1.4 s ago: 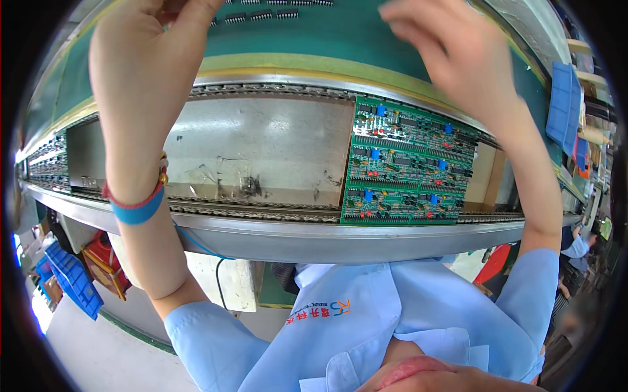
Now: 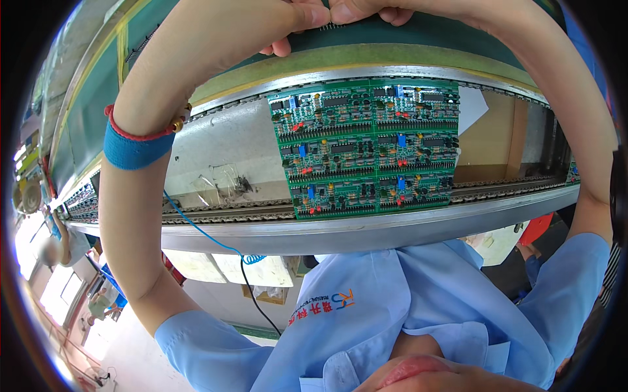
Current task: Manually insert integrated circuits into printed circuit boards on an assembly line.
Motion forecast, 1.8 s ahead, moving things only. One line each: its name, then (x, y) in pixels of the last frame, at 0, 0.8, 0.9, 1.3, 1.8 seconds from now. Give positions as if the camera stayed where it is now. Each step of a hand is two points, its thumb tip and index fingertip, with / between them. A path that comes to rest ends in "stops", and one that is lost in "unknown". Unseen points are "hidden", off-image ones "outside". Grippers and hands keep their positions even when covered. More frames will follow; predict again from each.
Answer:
left hand: (316, 14)/(297, 31) (315, 35)/(313, 25) (313, 36)/(316, 26) (289, 52)/(325, 33) (284, 53)/(319, 33)
right hand: (332, 17)/(346, 17) (349, 26)/(350, 18) (357, 31)/(362, 21) (353, 36)/(360, 28) (371, 38)/(371, 23)

